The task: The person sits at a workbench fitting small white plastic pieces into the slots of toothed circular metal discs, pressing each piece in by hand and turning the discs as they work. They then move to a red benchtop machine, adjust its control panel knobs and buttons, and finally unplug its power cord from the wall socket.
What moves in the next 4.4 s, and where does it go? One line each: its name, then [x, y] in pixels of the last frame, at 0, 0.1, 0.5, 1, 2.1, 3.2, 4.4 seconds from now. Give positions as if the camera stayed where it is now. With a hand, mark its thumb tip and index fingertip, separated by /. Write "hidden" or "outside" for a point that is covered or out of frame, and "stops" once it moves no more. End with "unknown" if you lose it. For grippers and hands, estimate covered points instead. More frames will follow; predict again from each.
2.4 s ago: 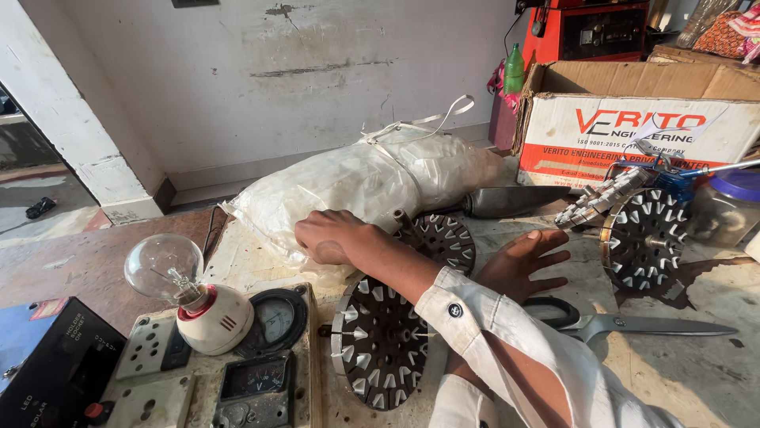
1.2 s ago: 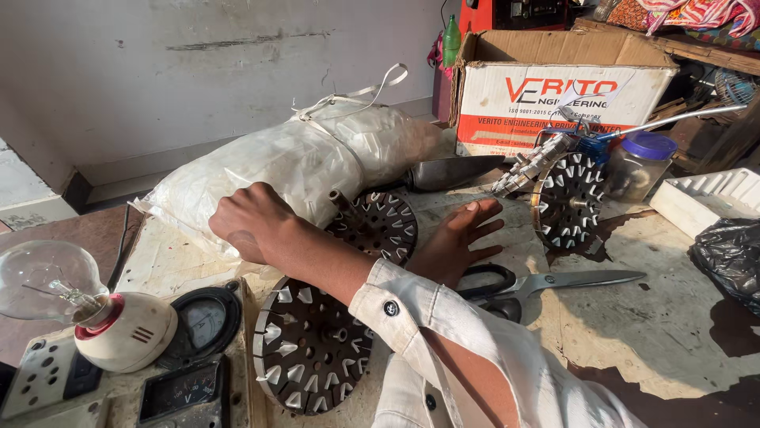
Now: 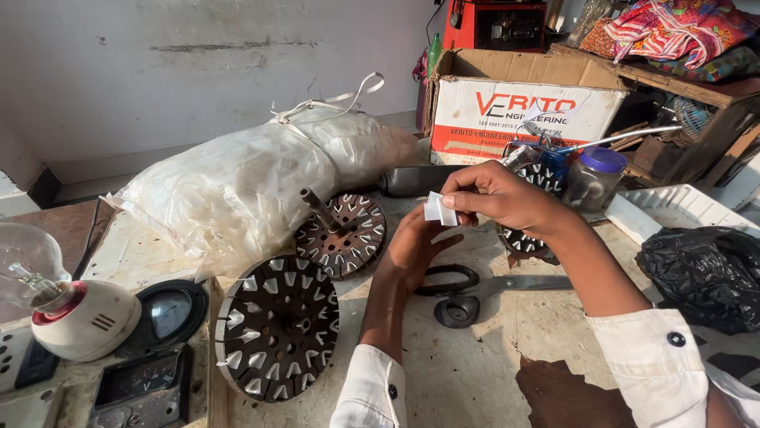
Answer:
small white plastic piece: [442, 208] [458, 218] [477, 221] [469, 220] [455, 205] hidden [468, 227]
left hand: [434, 209]/[451, 206] [429, 197]/[446, 199] [466, 217]/[471, 217] [455, 213]/[461, 214] [446, 190]/[451, 190] [442, 210]/[446, 207] [451, 223]/[455, 226]
right hand: [445, 203]/[447, 214] [462, 212]/[465, 221] [481, 212]/[475, 216] [479, 217]/[473, 215] [200, 228]/[197, 227] [356, 186]/[344, 172] [476, 224]/[466, 215]

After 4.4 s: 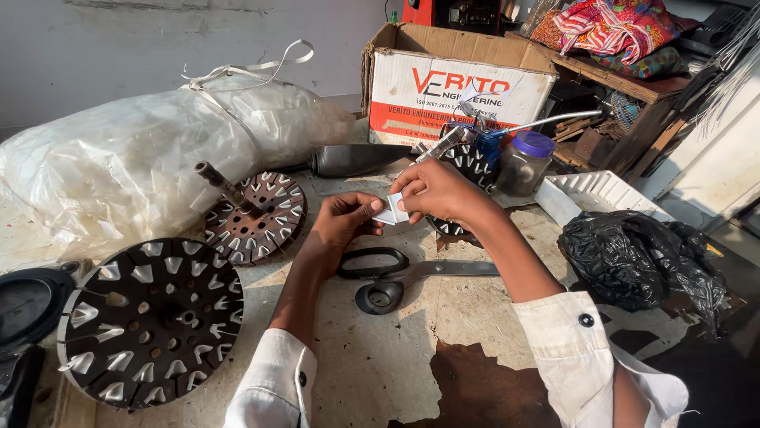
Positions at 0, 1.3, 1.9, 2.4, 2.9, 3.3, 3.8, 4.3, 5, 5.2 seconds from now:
small white plastic piece: [395, 209] [426, 173] [415, 165] [400, 165] [412, 167] [415, 172] [411, 181] [451, 189] [440, 184] [437, 182]
left hand: [377, 204]/[383, 207] [371, 188]/[360, 174] [392, 158]/[403, 172] [403, 162]/[390, 159] [407, 170]/[403, 163] [415, 173]/[412, 173] [406, 178]/[397, 181] [424, 204]/[415, 195] [422, 205]/[425, 186] [421, 203]/[428, 185]
right hand: [403, 206]/[394, 196] [429, 173]/[430, 154] [410, 180]/[412, 146] [407, 181]/[401, 171] [421, 175]/[422, 164] [419, 177]/[426, 175] [421, 194]/[414, 169] [455, 192]/[456, 184] [443, 186]/[444, 178] [441, 181]/[443, 174]

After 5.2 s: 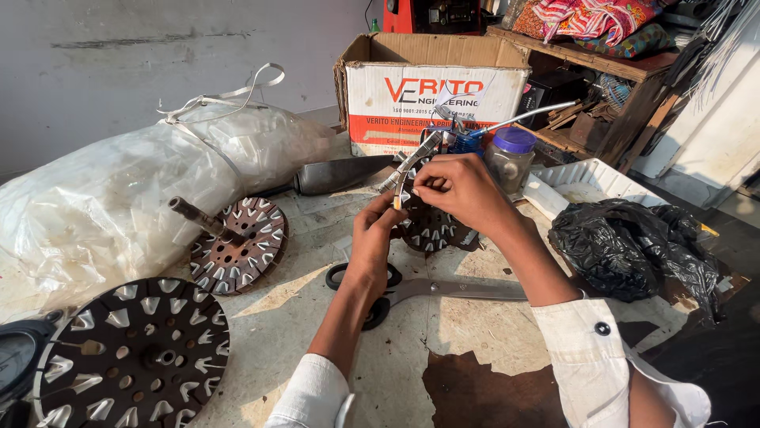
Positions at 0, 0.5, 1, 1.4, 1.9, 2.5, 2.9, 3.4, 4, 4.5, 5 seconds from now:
left hand: [402, 214]/[408, 194] [403, 216]/[408, 191] [403, 216]/[412, 190] [405, 215]/[413, 189] [405, 216]/[413, 187] [405, 215]/[415, 192] [405, 214]/[416, 188] [412, 215]/[422, 196] [415, 213]/[415, 191] [415, 213]/[417, 194] [346, 246]/[341, 222]
right hand: [419, 190]/[420, 183] [419, 192]/[426, 183] [419, 189]/[427, 181] [423, 187]/[428, 183] [424, 189]/[430, 183] [417, 191]/[424, 181] [426, 183]/[427, 142] [425, 182]/[442, 143] [420, 185]/[436, 148] [422, 186]/[431, 154] [422, 189]/[430, 156]

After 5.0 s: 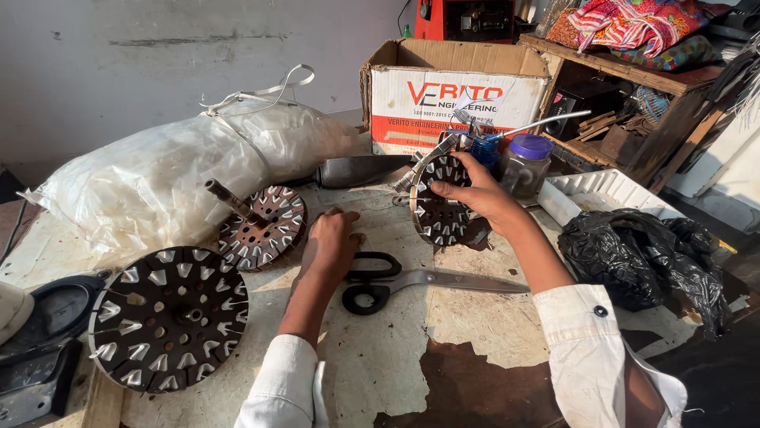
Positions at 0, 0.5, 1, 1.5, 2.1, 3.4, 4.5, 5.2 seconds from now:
small white plastic piece: hidden hidden [418, 171] [413, 173] [411, 172] [409, 172] [436, 196] [426, 188]
left hand: [360, 237]/[357, 215] [355, 209]/[350, 212] [413, 173]/[416, 168] [406, 174]/[406, 167] [404, 180]/[405, 183] [406, 175]/[403, 173] [420, 200]/[428, 194] [419, 199]/[427, 203]
right hand: [434, 187]/[445, 157] [438, 181]/[445, 155] [425, 179]/[423, 169] [414, 185]/[412, 175] [423, 182]/[416, 173] [413, 176]/[413, 174] [447, 199]/[437, 192] [444, 196]/[432, 190]

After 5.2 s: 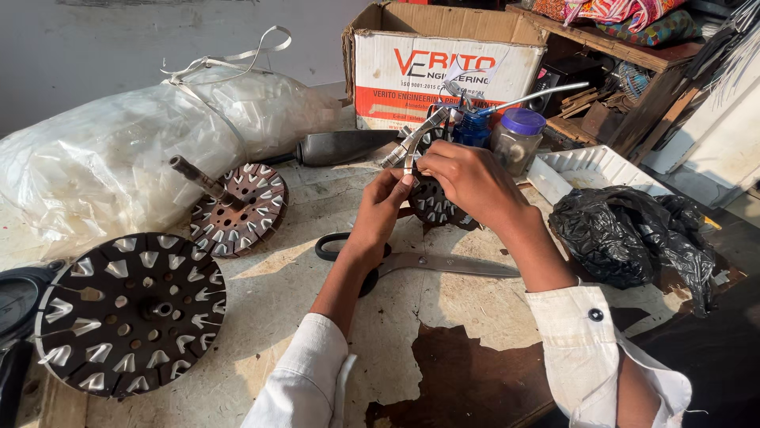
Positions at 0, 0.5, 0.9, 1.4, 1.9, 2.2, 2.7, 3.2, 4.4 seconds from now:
left hand: [409, 177]/[416, 181] [407, 176]/[415, 178] [405, 174]/[412, 182] [416, 177]/[396, 192] [417, 177]/[400, 190] [411, 177]/[395, 191] [412, 179]/[396, 187] [386, 166]/[401, 180] [395, 170]/[405, 178]
right hand: [435, 174]/[423, 167] [422, 180]/[426, 166] [427, 176]/[429, 164] [419, 188]/[417, 176] [421, 187]/[420, 174] [421, 189]/[419, 171] [424, 164]/[438, 126] [426, 161]/[448, 125] [422, 171]/[439, 126]

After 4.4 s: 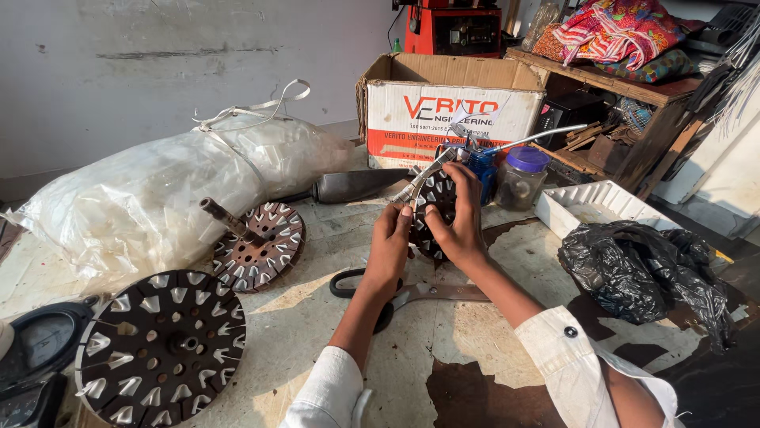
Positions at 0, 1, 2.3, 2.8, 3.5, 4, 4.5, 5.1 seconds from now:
small white plastic piece: hidden hidden hidden [396, 203] [416, 192] [410, 193] [408, 195] [415, 197]
left hand: [407, 207]/[416, 214] [368, 257]/[355, 243] [377, 256]/[373, 242] [386, 194]/[392, 197] [407, 199]/[407, 197] [403, 194]/[399, 188] [400, 201]/[399, 190] [411, 198]/[409, 187]
right hand: [432, 209]/[447, 166] [450, 196]/[453, 165] [450, 194]/[454, 165] [415, 209]/[423, 177] [424, 193]/[421, 191] [414, 204]/[413, 185] [417, 205]/[415, 193] [423, 202]/[420, 199]

